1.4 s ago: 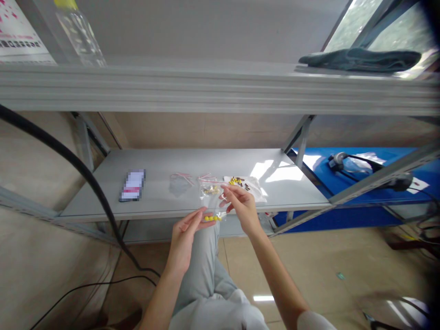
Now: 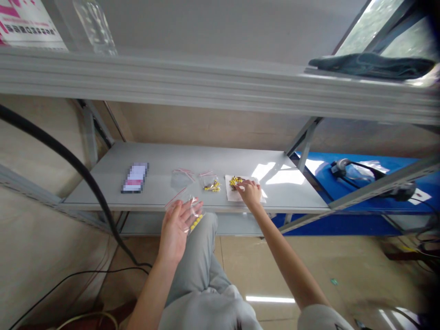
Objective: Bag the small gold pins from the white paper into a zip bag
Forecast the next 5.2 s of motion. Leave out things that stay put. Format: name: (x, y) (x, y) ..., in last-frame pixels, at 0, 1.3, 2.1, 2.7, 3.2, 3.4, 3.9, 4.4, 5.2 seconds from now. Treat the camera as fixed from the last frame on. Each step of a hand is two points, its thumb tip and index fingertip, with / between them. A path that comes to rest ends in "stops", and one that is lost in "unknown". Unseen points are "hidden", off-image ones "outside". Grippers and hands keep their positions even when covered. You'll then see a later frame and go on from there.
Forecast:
clear zip bag with yellow pieces: (187, 209) (198, 215) (190, 222) (195, 229) (198, 227) (198, 225) (184, 221) (184, 219) (188, 217)
left hand: (183, 201)/(187, 203) (199, 209)/(203, 203) (202, 219)/(191, 228) (207, 223)/(209, 224) (203, 223)/(211, 216) (200, 219)/(203, 219) (182, 208)/(182, 207) (181, 208)/(181, 203) (182, 211)/(183, 200)
right hand: (237, 185)/(237, 185) (237, 184)/(235, 184) (235, 181)/(238, 183) (202, 225)/(204, 221) (202, 226)/(196, 230) (221, 202)/(216, 201) (237, 191)/(235, 189) stops

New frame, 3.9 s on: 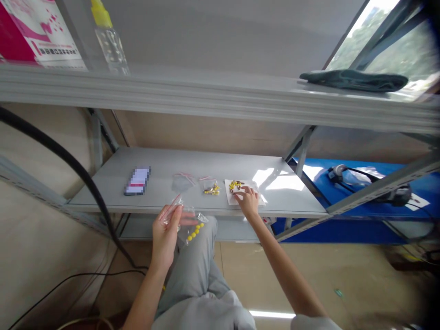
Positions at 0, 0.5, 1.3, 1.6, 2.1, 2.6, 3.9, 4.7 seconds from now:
clear zip bag with yellow pieces: (185, 220) (185, 218) (188, 216) (192, 216) (202, 210) (203, 209) (187, 220) (188, 221)
left hand: (183, 207)/(183, 207) (182, 207)/(183, 203) (184, 209)/(184, 200) (184, 210)/(187, 204) (203, 202)/(209, 199) (197, 199)/(206, 195) (198, 217)/(193, 219) (195, 221)/(195, 225)
right hand: (236, 195)/(234, 193) (237, 194)/(237, 194) (236, 194)/(238, 195) (237, 196)/(238, 195) (212, 196)/(206, 189) (229, 189)/(227, 186) (235, 194)/(236, 194) (237, 193)/(237, 194)

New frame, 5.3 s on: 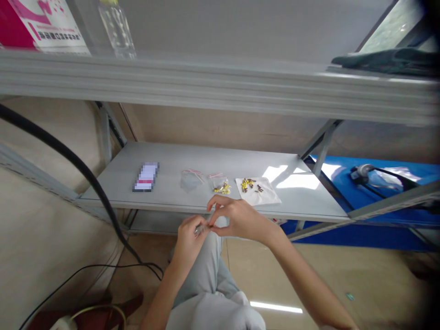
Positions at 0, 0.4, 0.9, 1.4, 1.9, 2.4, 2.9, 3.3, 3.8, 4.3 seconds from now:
clear zip bag with yellow pieces: (201, 229) (205, 232) (215, 240) (218, 237) (222, 235) (223, 235) (222, 233) (223, 231) (222, 234) (219, 229)
left hand: (209, 227)/(207, 232) (211, 230)/(216, 225) (218, 231)/(220, 231) (210, 227)/(216, 231) (208, 227)/(215, 227) (216, 228)/(220, 228) (215, 228)/(219, 229) (212, 225)/(215, 228) (208, 226)/(214, 230) (214, 221)/(214, 222)
right hand: (214, 230)/(211, 230) (208, 229)/(208, 230) (223, 232)/(218, 230) (223, 231)/(217, 232) (233, 226)/(229, 235) (229, 227)/(229, 234) (223, 227)/(218, 231) (233, 221)/(226, 225) (233, 222)/(229, 234) (225, 223)/(223, 227)

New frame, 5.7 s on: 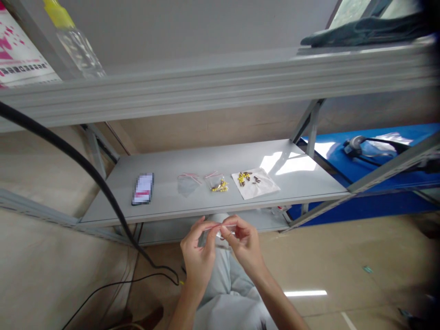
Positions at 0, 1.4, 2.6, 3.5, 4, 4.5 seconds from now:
left hand: (215, 227)/(219, 228) (209, 224)/(210, 224) (214, 224)/(217, 229) (219, 227)/(222, 231) (215, 224)/(219, 221) (210, 226)/(218, 230)
right hand: (221, 226)/(220, 230) (231, 221)/(223, 222) (221, 223)/(220, 227) (223, 224)/(223, 229) (233, 219)/(227, 227) (222, 226)/(218, 233)

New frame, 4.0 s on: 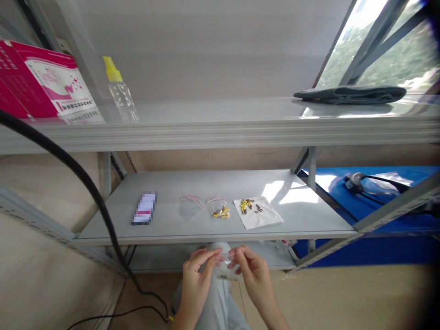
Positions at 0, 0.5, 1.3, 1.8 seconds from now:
clear zip bag with yellow pieces: (226, 266) (222, 269) (217, 257) (222, 262)
left hand: (217, 254)/(222, 251) (212, 256)/(220, 261) (206, 247)/(208, 248) (216, 250)/(218, 254)
right hand: (236, 250)/(229, 259) (225, 257)/(219, 265) (219, 259)/(215, 264) (224, 247)/(220, 253)

